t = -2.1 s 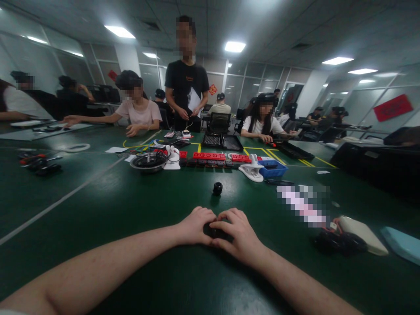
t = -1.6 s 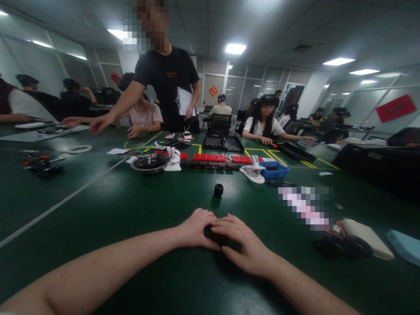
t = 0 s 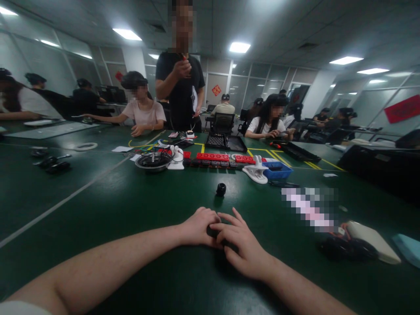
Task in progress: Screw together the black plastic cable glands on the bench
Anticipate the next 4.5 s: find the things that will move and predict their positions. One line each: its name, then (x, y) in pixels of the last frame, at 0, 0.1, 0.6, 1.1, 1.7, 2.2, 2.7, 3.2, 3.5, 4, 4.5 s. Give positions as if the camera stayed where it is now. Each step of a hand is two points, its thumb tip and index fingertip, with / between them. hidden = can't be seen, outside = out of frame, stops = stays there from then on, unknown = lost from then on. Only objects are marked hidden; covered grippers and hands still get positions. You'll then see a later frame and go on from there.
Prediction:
right hand: (299, 249)/(285, 249) (298, 248)/(286, 252) (293, 230)/(296, 219) (288, 234)/(286, 222) (292, 235)/(279, 233) (295, 224)/(296, 211) (288, 236)/(289, 224) (299, 233)/(281, 230) (301, 232)/(282, 231) (292, 225)/(297, 214) (286, 233)/(290, 225)

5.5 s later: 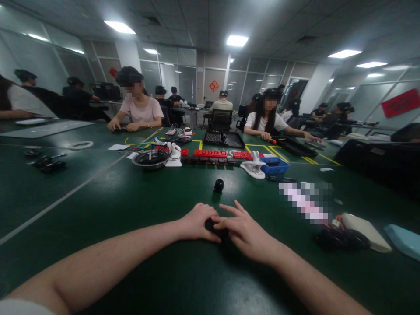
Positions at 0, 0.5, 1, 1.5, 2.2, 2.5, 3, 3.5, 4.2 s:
right hand: (302, 232)/(280, 230) (291, 219)/(295, 212) (286, 227)/(292, 223) (295, 225)/(276, 218) (285, 228)/(290, 209) (281, 232)/(288, 219) (292, 235)/(279, 220) (297, 237)/(280, 227) (282, 229)/(292, 218)

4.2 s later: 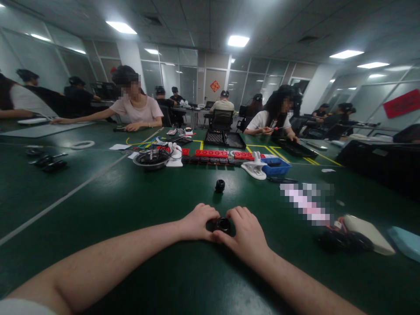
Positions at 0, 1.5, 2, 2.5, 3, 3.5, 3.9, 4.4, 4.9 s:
right hand: (284, 230)/(293, 219) (290, 225)/(297, 206) (286, 232)/(288, 218) (294, 237)/(281, 221) (291, 233)/(284, 217) (283, 231)/(291, 221) (293, 234)/(284, 221) (301, 239)/(284, 231) (298, 227)/(291, 222)

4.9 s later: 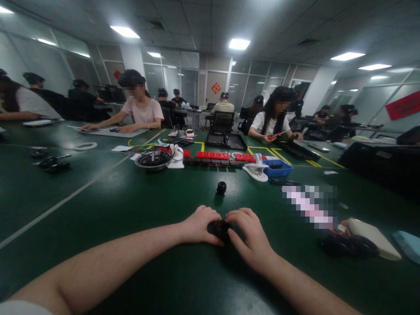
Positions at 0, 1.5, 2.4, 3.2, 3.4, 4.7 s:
right hand: (300, 230)/(293, 225) (289, 241)/(282, 226) (283, 234)/(291, 219) (298, 241)/(282, 228) (302, 242)/(283, 230) (289, 236)/(286, 220)

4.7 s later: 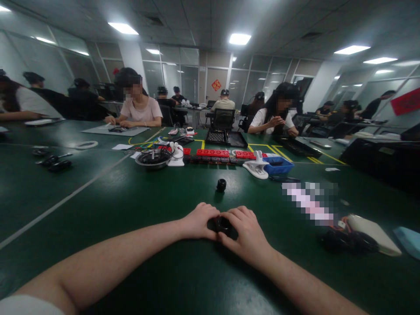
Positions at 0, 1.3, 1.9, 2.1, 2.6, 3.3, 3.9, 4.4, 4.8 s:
right hand: (288, 232)/(286, 216) (282, 232)/(292, 214) (292, 234)/(282, 217) (298, 235)/(281, 220) (294, 222)/(297, 205) (293, 230)/(283, 217) (302, 231)/(282, 222) (283, 232)/(291, 213) (289, 231)/(287, 217)

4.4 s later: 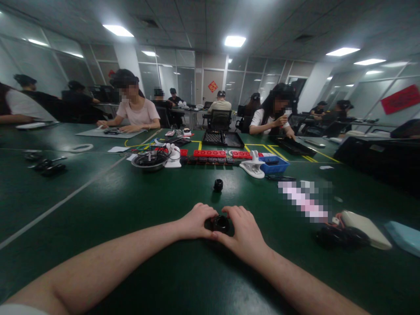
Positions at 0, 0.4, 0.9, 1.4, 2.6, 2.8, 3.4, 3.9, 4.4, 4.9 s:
right hand: (279, 231)/(287, 212) (286, 231)/(283, 217) (297, 235)/(276, 223) (295, 237)/(277, 224) (295, 235)/(278, 224) (298, 238)/(278, 228) (282, 229)/(289, 210) (287, 231)/(282, 217) (299, 235)/(279, 222) (286, 223)/(292, 207)

